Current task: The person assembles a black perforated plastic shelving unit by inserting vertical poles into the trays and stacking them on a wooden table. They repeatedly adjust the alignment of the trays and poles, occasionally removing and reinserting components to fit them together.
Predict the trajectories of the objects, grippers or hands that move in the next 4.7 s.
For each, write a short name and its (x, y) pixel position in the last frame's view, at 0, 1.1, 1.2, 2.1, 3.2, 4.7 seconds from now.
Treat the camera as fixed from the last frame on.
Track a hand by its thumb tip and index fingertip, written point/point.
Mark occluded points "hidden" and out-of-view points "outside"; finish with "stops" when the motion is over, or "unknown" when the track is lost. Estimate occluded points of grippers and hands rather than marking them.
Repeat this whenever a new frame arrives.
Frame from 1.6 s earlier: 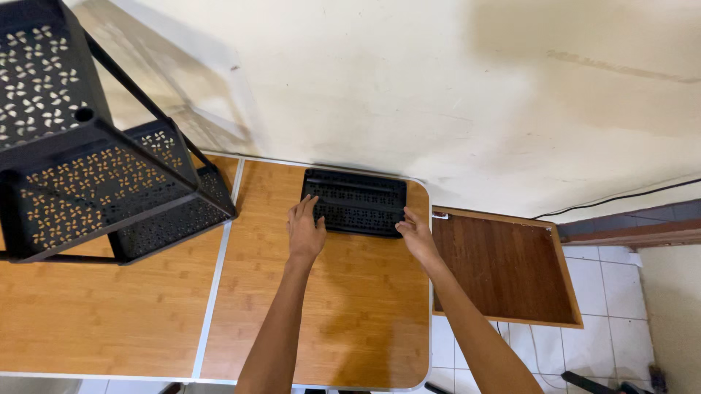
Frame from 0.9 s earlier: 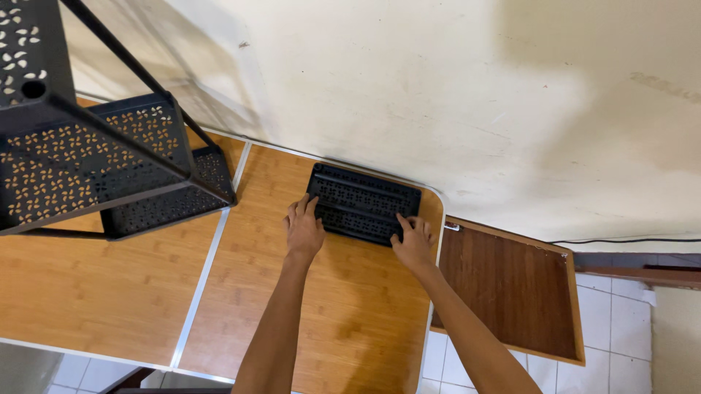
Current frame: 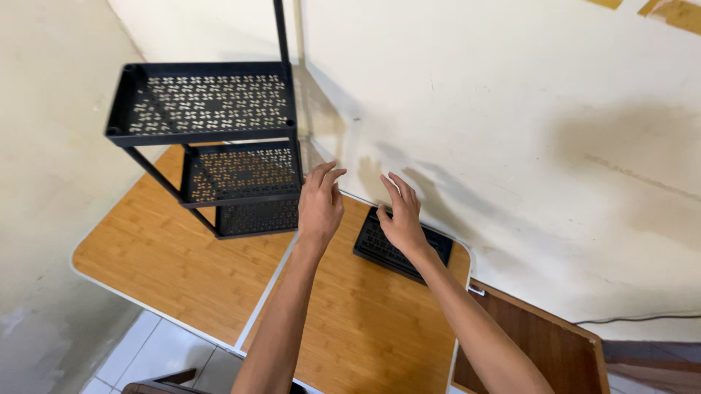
black perforated three-tier shelving unit: (230, 159) (230, 159) (245, 146) (234, 154) (223, 140) (239, 155)
black plastic pole: (279, 16) (279, 16) (279, 16) (274, 5) (230, 20) (187, 165)
left hand: (334, 187)/(342, 172) (207, 135)/(205, 114) (199, 119)/(200, 105) (147, 90)/(148, 95) (65, 60)/(66, 31) (113, 83)/(111, 53)
right hand: (380, 206)/(383, 176) (270, 150)/(262, 117) (267, 142)/(258, 112) (249, 69)/(253, 66) (196, 82)/(173, 62) (207, 81)/(206, 50)

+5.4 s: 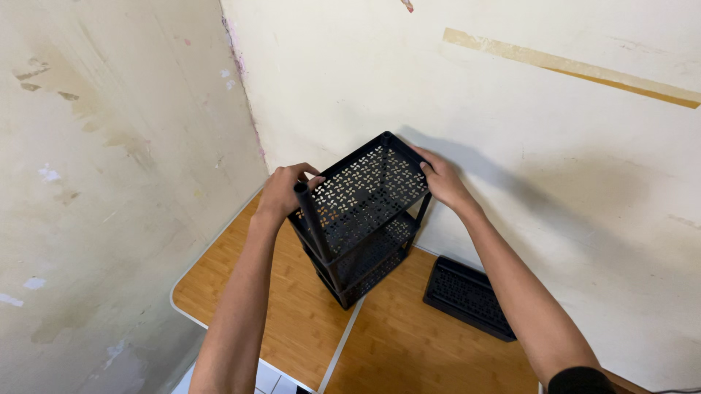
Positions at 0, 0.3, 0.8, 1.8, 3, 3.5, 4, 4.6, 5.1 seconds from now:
black perforated three-tier shelving unit: (361, 222) (379, 226) (379, 222) (342, 201) stops
black plastic pole: (313, 221) (337, 199) (336, 173) (273, 133) stops
left hand: (322, 181)/(315, 177) (330, 174)/(322, 172) (329, 160)/(310, 151) (283, 127)/(289, 153) (287, 166)/(288, 158) (288, 166)/(289, 155) (287, 168)/(285, 161) (289, 169)/(288, 156) (286, 170)/(288, 152)
right hand: (421, 163)/(411, 147) (450, 170)/(443, 155) (451, 175)/(446, 161) (365, 160)/(367, 143) (352, 188)/(357, 162) (351, 188)/(358, 162) (364, 172)/(364, 163) (367, 195)/(365, 159) (371, 193)/(364, 161)

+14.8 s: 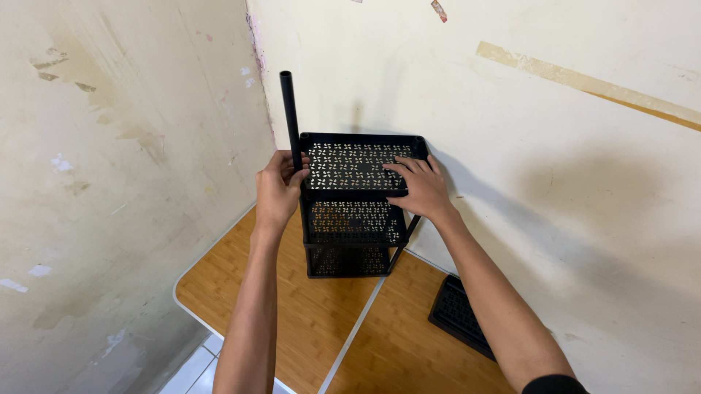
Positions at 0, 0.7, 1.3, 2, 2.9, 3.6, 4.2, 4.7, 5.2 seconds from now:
right hand: (387, 207)/(385, 167) (388, 206)/(386, 166) (388, 207)/(386, 168) (391, 207)/(387, 169) (390, 206)/(386, 169) (380, 192)/(388, 169) (376, 199)/(389, 167) (389, 205)/(389, 168) (380, 202)/(384, 165)

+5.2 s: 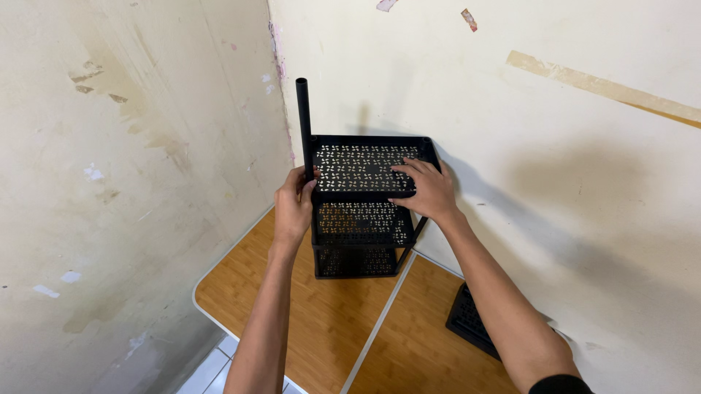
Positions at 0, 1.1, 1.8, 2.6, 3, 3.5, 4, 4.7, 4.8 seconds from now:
left hand: (312, 180)/(312, 167) (309, 183)/(308, 165) (314, 182)/(308, 173) (314, 182)/(309, 171) (313, 181)/(307, 170) (317, 180)/(315, 166) (310, 178)/(311, 157) (321, 173)/(305, 170) (324, 167)/(303, 168)
right hand: (390, 207)/(394, 171) (395, 208)/(394, 170) (397, 209)/(398, 167) (383, 196)/(401, 167) (384, 196)/(402, 167) (387, 195)/(400, 170) (396, 192)/(402, 178) stops

